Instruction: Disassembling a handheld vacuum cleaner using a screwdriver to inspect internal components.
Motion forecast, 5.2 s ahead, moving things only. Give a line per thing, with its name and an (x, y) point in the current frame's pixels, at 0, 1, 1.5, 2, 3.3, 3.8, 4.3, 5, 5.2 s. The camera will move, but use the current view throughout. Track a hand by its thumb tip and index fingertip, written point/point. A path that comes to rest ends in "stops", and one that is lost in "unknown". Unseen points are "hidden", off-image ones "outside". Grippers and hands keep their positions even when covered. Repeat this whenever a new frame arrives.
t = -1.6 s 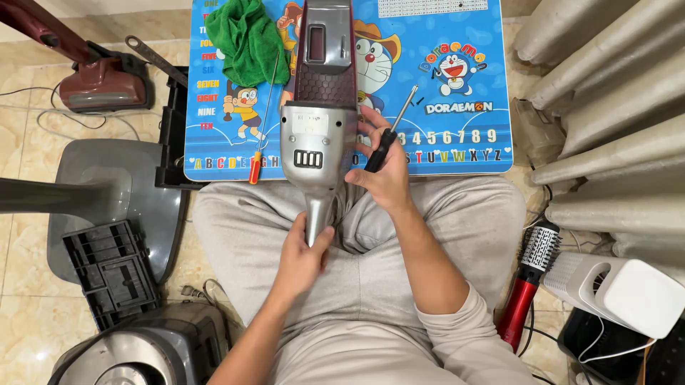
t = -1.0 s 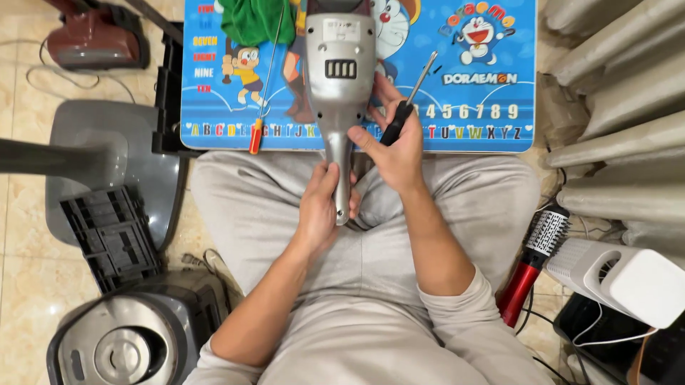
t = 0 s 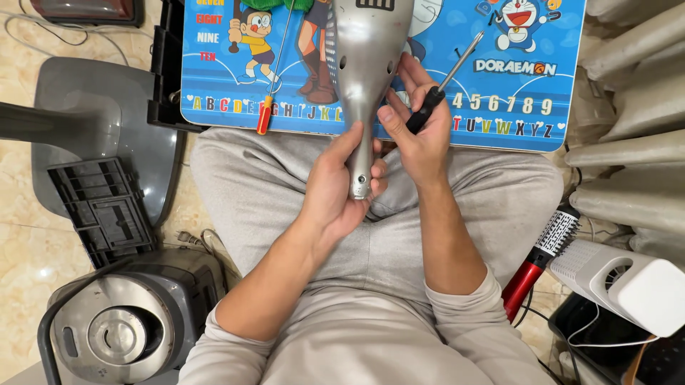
silver and maroon handheld vacuum: (369, 37) (343, 20) (347, 14) (347, 9) (364, 32) (359, 83) (358, 200) (366, 209) (371, 215)
black-handled screwdriver: (438, 92) (448, 91) (425, 197) (429, 208) (437, 132) (429, 39) (425, 172) (426, 194) (438, 202)
left hand: (360, 122)/(369, 136) (331, 114)/(331, 116) (356, 94)/(354, 103) (371, 96)/(367, 103) (384, 136)/(376, 143) (370, 191)/(363, 188) (336, 168)/(326, 117) (357, 174)/(350, 123) (359, 182)/(343, 118)
right hand: (388, 109)/(415, 113) (393, 112)/(420, 113) (422, 200)/(419, 208) (418, 210)/(421, 217) (403, 135)/(421, 137) (380, 64)/(421, 50) (373, 217)/(411, 175) (378, 232)/(413, 199) (386, 243)/(425, 207)

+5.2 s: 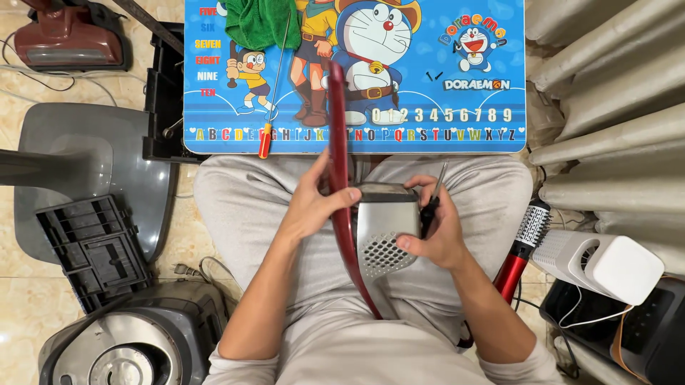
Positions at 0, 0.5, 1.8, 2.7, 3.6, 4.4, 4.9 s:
silver and maroon handheld vacuum: (375, 219) (379, 216) (381, 206) (385, 204) (312, 199) (284, 162) (338, 118)
black-handled screwdriver: (432, 201) (437, 195) (447, 187) (441, 186) (387, 48) (409, 55) (409, 55)
long red and yellow screwdriver: (270, 117) (270, 117) (270, 117) (270, 117) (270, 117) (490, 22) (410, 89)
left hand: (362, 190)/(339, 136) (364, 191)/(356, 135) (367, 181)/(353, 117) (380, 193)/(359, 135) (294, 199)/(268, 151) (252, 162)/(224, 131) (316, 104)/(287, 83)
right hand: (392, 243)/(421, 207) (398, 238)/(427, 203) (405, 228)/(437, 192) (407, 215)/(433, 186) (389, 59)/(405, 44) (474, 28)/(484, 14) (398, 98)/(408, 76)

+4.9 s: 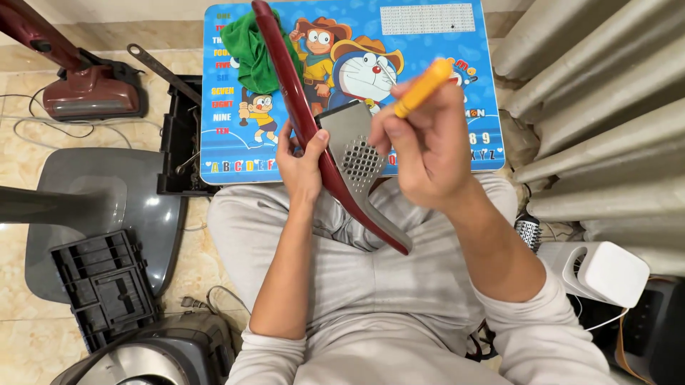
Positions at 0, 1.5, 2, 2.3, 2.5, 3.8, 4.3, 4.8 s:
silver and maroon handheld vacuum: (340, 144) (333, 153) (340, 112) (333, 115) (346, 109) (348, 118) stops
long red and yellow screwdriver: (402, 108) (342, 92) (378, 86) (367, 98) (354, 117) (380, 83) (382, 83) (388, 86)
left hand: (321, 133)/(294, 118) (325, 100)/(308, 81) (329, 99)/(312, 82) (329, 98)/(311, 81) (329, 100)/(311, 81) (325, 107)/(318, 86) (324, 108)/(311, 82) (325, 107)/(314, 83)
right hand: (393, 119)/(399, 102) (326, 117)/(341, 108) (400, 87)/(372, 107) (351, 109)/(338, 114) (361, 128)/(348, 147) (342, 102)/(351, 76) (344, 104)/(363, 77) (347, 107)/(376, 91)

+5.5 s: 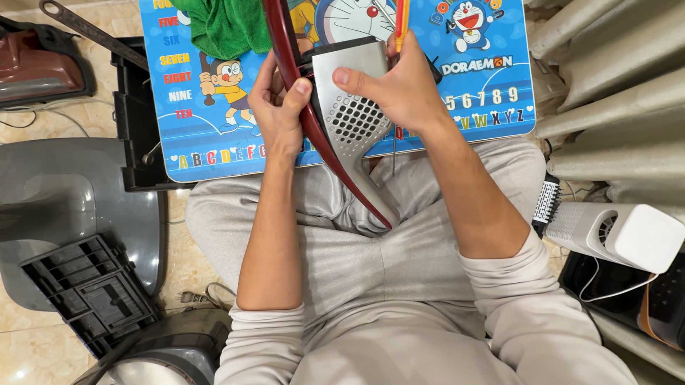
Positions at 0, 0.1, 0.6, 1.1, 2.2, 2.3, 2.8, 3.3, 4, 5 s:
silver and maroon handheld vacuum: (345, 91) (346, 93) (345, 95) (344, 96) (342, 100) (343, 100) (343, 95) (345, 100) (344, 100) (307, 86)
long red and yellow screwdriver: (399, 47) (399, 48) (398, 49) (395, 51) (404, 55) (404, 55) (403, 51) (406, 56) (406, 56) (345, 46)
left hand: (305, 81)/(289, 43) (305, 82)/(291, 44) (307, 83)/(291, 42) (308, 83)/(301, 44) (309, 89)/(281, 49) (309, 89)/(280, 49) (308, 89)/(275, 48) (312, 92)/(276, 48) (312, 91)/(281, 48) (259, 66)/(305, 47)
right hand: (338, 76)/(371, 39) (337, 76)/(370, 40) (337, 77)/(372, 40) (332, 77)/(353, 36) (337, 87)/(392, 60) (337, 86)/(392, 60) (321, 73)/(382, 50) (331, 84)/(390, 60) (339, 86)/(381, 50) (288, 112)/(352, 64)

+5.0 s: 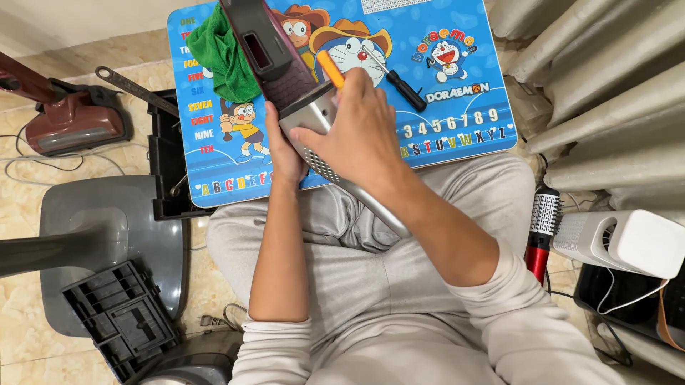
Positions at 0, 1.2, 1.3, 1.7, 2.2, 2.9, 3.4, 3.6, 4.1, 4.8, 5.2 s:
silver and maroon handheld vacuum: (308, 115) (307, 157) (318, 133) (355, 102) (345, 106) (347, 111) (343, 108) (343, 106) (347, 106) stops
long red and yellow screwdriver: (336, 81) (375, 184) (381, 172) (396, 155) (393, 163) (406, 52) (387, 46) (387, 46) (427, 109) (426, 95) (418, 82)
left hand: (269, 102)/(306, 84) (278, 102)/(296, 103) (277, 101)/(293, 104) (331, 134)/(301, 104) (323, 119)/(300, 107) (328, 134)/(297, 111) (320, 131)/(295, 119) (320, 128)/(300, 122) (329, 128)/(304, 126) stops
right hand: (292, 137)/(343, 95) (342, 202)/(368, 187) (350, 174)/(375, 171) (368, 140)/(384, 151) (369, 157)/(385, 165) (365, 30)/(385, 62) (354, 52)/(371, 52) (355, 52)/(360, 47) (451, 5)/(444, 49) (476, 33)/(448, 67) (444, 60)/(420, 93)

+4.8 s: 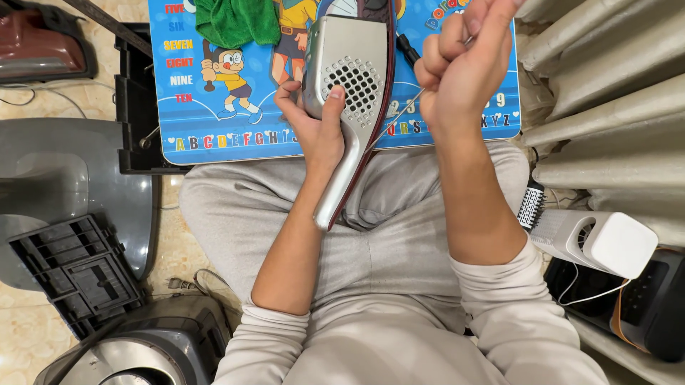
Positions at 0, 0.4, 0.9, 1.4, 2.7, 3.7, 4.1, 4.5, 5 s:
silver and maroon handheld vacuum: (353, 73) (353, 73) (353, 70) (353, 71) (315, 66) (278, 95) (373, 186) (378, 179) (394, 179)
long red and yellow screwdriver: (444, 66) (439, 50) (494, 84) (505, 108) (467, 290) (503, 195) (473, 146) hidden hidden
left hand: (335, 92)/(302, 87) (333, 89)/(302, 86) (337, 88)/(303, 86) (336, 89)/(303, 86) (304, 94)/(267, 93) (242, 125)/(213, 75) (329, 218)/(290, 132) (341, 197)/(312, 144) (365, 191)/(314, 138)
right hand: outside/(474, 36) (474, 27)/(437, 64) (519, 87)/(465, 109) (522, 118)/(477, 130) (454, 296)/(437, 295) (480, 177)/(490, 182) (497, 98)/(480, 89) (478, 124)/(475, 91) (492, 122)/(474, 96)

